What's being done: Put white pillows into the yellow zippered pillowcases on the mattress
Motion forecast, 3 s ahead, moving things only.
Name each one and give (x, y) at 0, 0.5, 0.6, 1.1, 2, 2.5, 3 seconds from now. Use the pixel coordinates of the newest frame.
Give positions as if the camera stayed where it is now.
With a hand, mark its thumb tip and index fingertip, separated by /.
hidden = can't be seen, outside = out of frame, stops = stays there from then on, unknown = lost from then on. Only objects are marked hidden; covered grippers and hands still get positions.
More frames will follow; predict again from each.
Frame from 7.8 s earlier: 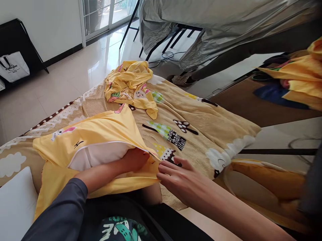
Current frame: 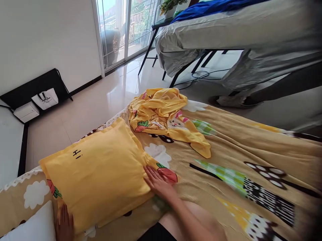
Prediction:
yellow pillowcase with 'Hi' print: (101, 177) (112, 165) (112, 165) (112, 165) (112, 165) (102, 171) (101, 178)
left hand: (67, 214)/(64, 202) (72, 158)/(69, 154) (68, 164)/(64, 161) (67, 165)/(61, 161) (66, 165)/(62, 161) (75, 188)/(68, 178) (71, 214)/(61, 206)
right hand: (143, 173)/(142, 165) (79, 158)/(77, 150) (82, 160)/(80, 153) (93, 146)/(94, 142) (78, 169)/(77, 159) (168, 166)/(165, 162) (144, 169)/(145, 161)

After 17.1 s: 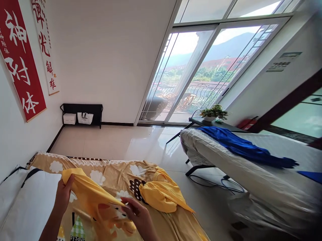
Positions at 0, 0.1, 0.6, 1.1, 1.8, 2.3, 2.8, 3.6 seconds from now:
yellow rabbit-print pillowcase: (101, 204) (96, 205) (90, 203) (93, 210) (91, 213) (94, 213) (103, 208) (101, 218)
left hand: (74, 176)/(75, 177) (71, 177)/(74, 177) (65, 177)/(70, 177) unknown
right hand: (121, 206)/(118, 199) (120, 211)/(117, 199) (119, 210)/(112, 193) (104, 202)/(96, 186) (119, 223)/(117, 216) (136, 216)/(143, 218) (156, 193)/(155, 194) (102, 200)/(99, 200)

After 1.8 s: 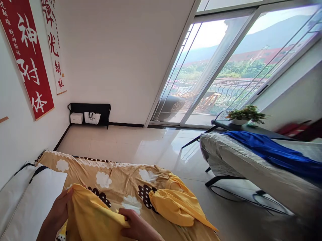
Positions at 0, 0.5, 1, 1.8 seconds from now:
yellow rabbit-print pillowcase: (96, 220) (99, 219) (109, 216) (106, 225)
left hand: (73, 187)/(82, 187) (51, 185)/(59, 181) (38, 188)/(48, 182) (100, 214)/(100, 197)
right hand: (126, 234)/(124, 225) (146, 228)/(154, 232) (170, 206)/(169, 207) (108, 207)/(104, 206)

